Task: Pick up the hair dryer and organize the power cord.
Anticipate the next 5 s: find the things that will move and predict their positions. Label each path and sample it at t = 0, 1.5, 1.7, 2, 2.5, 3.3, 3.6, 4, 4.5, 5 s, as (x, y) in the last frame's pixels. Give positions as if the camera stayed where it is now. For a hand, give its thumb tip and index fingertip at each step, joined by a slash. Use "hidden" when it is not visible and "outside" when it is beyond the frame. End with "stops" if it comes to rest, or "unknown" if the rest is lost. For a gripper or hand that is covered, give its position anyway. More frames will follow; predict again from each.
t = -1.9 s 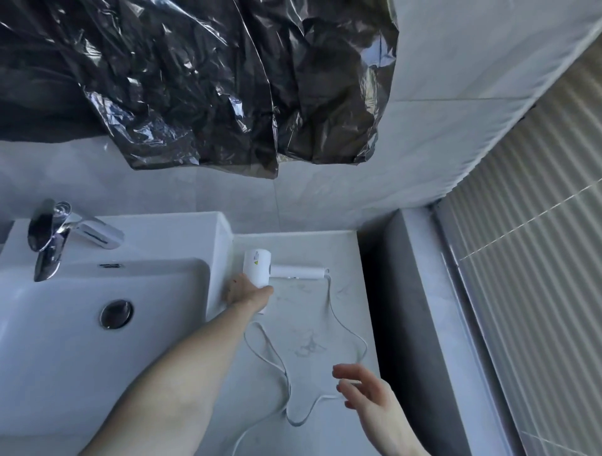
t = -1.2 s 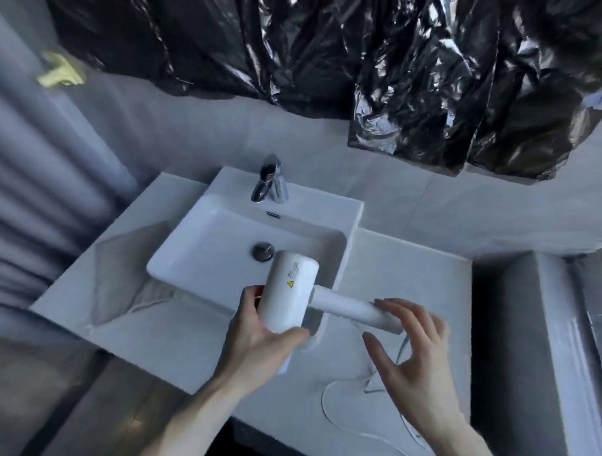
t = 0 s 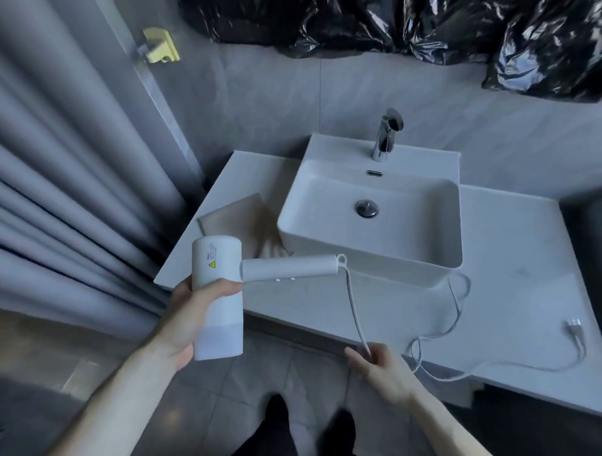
white hair dryer with power cord: (229, 273) (246, 318) (219, 351) (216, 361) (221, 395) (207, 454) outside (179, 435) (191, 418) (196, 430)
left hand: (240, 290)/(237, 281) (250, 312)/(248, 322) (224, 368)/(231, 345) (222, 378)/(220, 355) (226, 412)/(222, 381) outside/(212, 435) outside outside/(201, 423) (194, 445)/(188, 411) (201, 450)/(192, 425)
right hand: (346, 349)/(366, 371) (316, 364)/(308, 367) (299, 383)/(287, 388) (267, 413)/(264, 411) (251, 452)/outside (266, 439)/outside (254, 444)/outside (256, 443)/outside outside outside

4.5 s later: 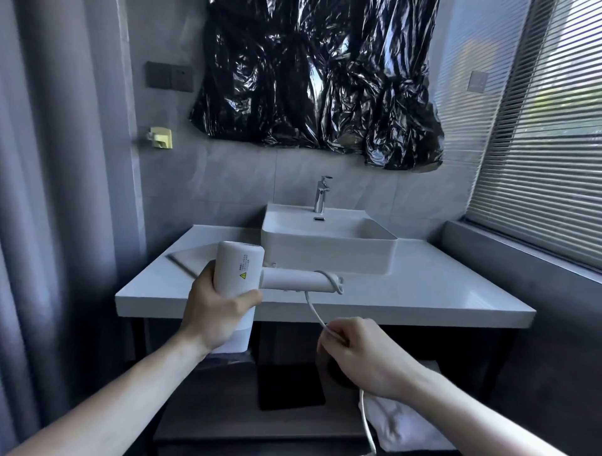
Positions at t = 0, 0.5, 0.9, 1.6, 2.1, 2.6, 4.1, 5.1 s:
white hair dryer with power cord: (250, 280) (255, 296) (254, 315) (238, 263) (235, 283) (255, 324) (242, 310) (241, 273)
left hand: (261, 295)/(246, 274) (262, 319)/(250, 290) (264, 343)/(254, 327) (251, 279)/(246, 271) (247, 296)/(231, 283) (262, 349)/(251, 321) (253, 331)/(237, 309) (255, 292)/(247, 283)
right hand: (325, 331)/(328, 355) (341, 278)/(343, 301) (340, 271)/(350, 286) (348, 318)/(347, 363) (322, 349)/(317, 365) (346, 266)/(343, 280) (341, 318)/(342, 331) (320, 344)/(326, 382)

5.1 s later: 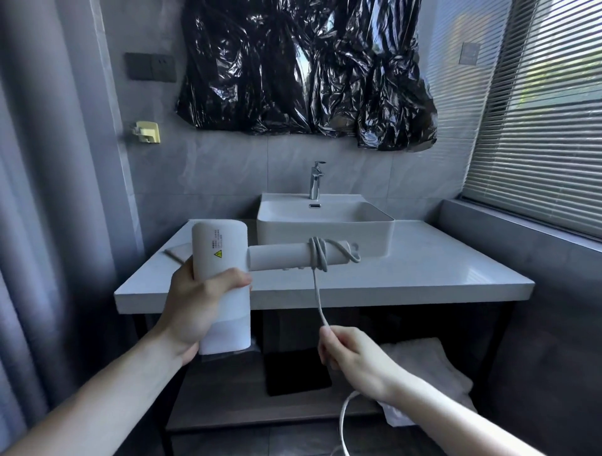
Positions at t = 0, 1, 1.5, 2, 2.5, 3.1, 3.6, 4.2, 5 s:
white hair dryer with power cord: (235, 260) (251, 321) (244, 303) (237, 280) (230, 303) (254, 321) (239, 282) (237, 296) (257, 312)
left hand: (249, 279)/(242, 271) (257, 346)/(246, 315) (253, 333)/(248, 315) (250, 298)/(236, 280) (244, 323)/(227, 301) (262, 350)/(252, 333) (255, 312)/(246, 297) (250, 313)/(233, 293) (265, 344)/(257, 328)
right hand: (319, 327)/(328, 363) (340, 266)/(339, 255) (333, 291)/(340, 299) (317, 335)/(319, 369) (331, 305)/(352, 337) (340, 263)/(343, 286) (331, 307)/(322, 340) (334, 313)/(351, 345) (341, 261)/(351, 290)

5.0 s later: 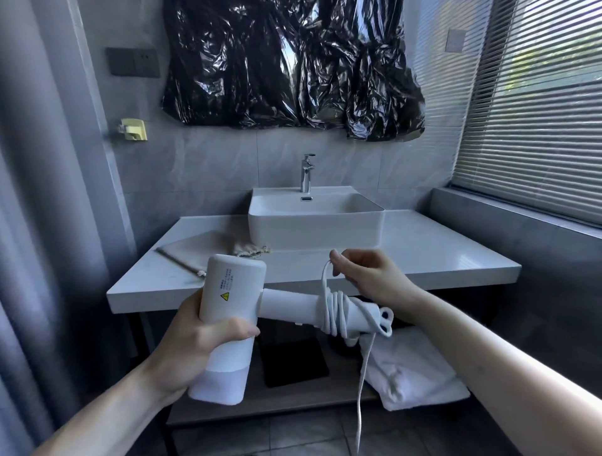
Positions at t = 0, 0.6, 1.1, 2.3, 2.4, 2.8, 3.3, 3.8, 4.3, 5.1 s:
white hair dryer with power cord: (246, 304) (227, 273) (226, 291) (246, 301) (245, 297) (234, 276) (239, 299) (258, 311) (248, 291) (241, 306)
left hand: (254, 334)/(248, 319) (245, 296)/(238, 288) (241, 308)/(225, 296) (255, 330)/(252, 310) (256, 328)/(254, 312) (253, 296)/(241, 286) (251, 319)/(235, 300) (268, 339)/(264, 308) (260, 320)/(256, 301) (251, 328)/(236, 304)
right hand: (329, 251)/(339, 279) (320, 302)/(314, 346) (313, 324)/(324, 347) (336, 277)/(338, 290) (335, 302)/(334, 309) (317, 316)/(307, 353) (322, 296)/(333, 323) (336, 264)/(342, 275) (336, 309)/(331, 312) (323, 314)/(333, 341)

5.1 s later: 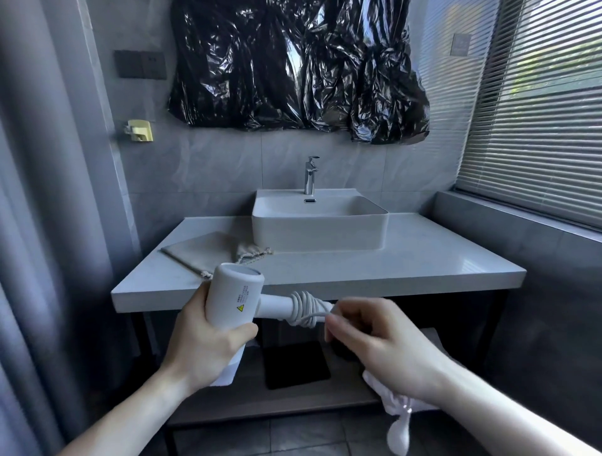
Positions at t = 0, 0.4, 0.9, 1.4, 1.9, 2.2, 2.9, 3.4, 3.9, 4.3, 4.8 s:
white hair dryer with power cord: (245, 307) (262, 332) (250, 306) (235, 292) (243, 318) (254, 333) (266, 346) (247, 310) (261, 303) (262, 313) (272, 329)
left hand: (254, 329)/(240, 305) (271, 360)/(264, 325) (261, 342)/(261, 326) (254, 313)/(237, 298) (255, 338)/(239, 315) (261, 358)/(250, 323) (273, 374)/(267, 344) (263, 334)/(257, 323) (281, 316)/(267, 313) (279, 327)/(262, 322) (279, 341)/(276, 339)
right hand: (327, 316)/(337, 344) (347, 271)/(355, 291) (342, 313)/(350, 329) (328, 356)/(324, 376) (323, 332)/(339, 345) (331, 299)/(338, 309) (334, 293)/(337, 308) (331, 320)/(326, 343) (330, 321)/(356, 292) (328, 337)/(334, 284) (335, 380)/(306, 324)

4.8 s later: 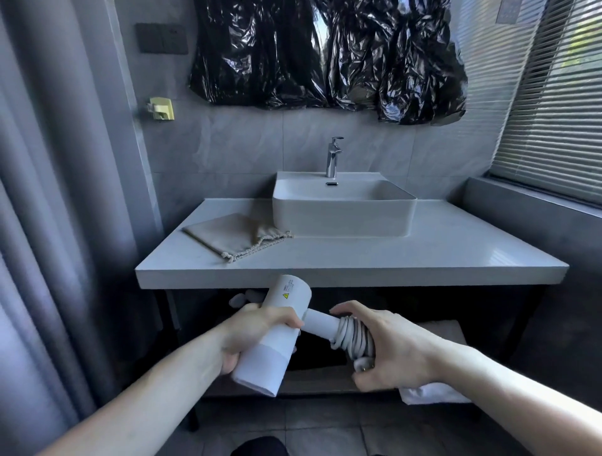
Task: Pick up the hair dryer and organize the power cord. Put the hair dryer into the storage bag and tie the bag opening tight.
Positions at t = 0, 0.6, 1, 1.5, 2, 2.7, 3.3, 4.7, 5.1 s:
white hair dryer with power cord: (294, 314) (306, 289) (313, 278) (335, 262) (353, 265) (366, 328) (342, 370) hidden (349, 426)
beige drawstring storage bag: (233, 235) (233, 235) (233, 235) (239, 226) (252, 258) (343, 442) (314, 434) (307, 453) outside
left hand: (303, 327)/(298, 324) (311, 303)/(307, 302) (320, 285)/(314, 285) (259, 257)/(256, 253) (264, 264)/(276, 265) (342, 398)/(342, 348) (295, 365)/(326, 333) (310, 357)/(322, 341) (300, 369)/(317, 352)
right hand: (360, 371)/(330, 311) (335, 316)/(335, 325) (336, 297)/(341, 311) (355, 283)/(363, 296) (373, 292)/(374, 303) (401, 354)/(429, 360) (394, 381)/(404, 351) (341, 416)/(347, 389) (327, 416)/(349, 403)

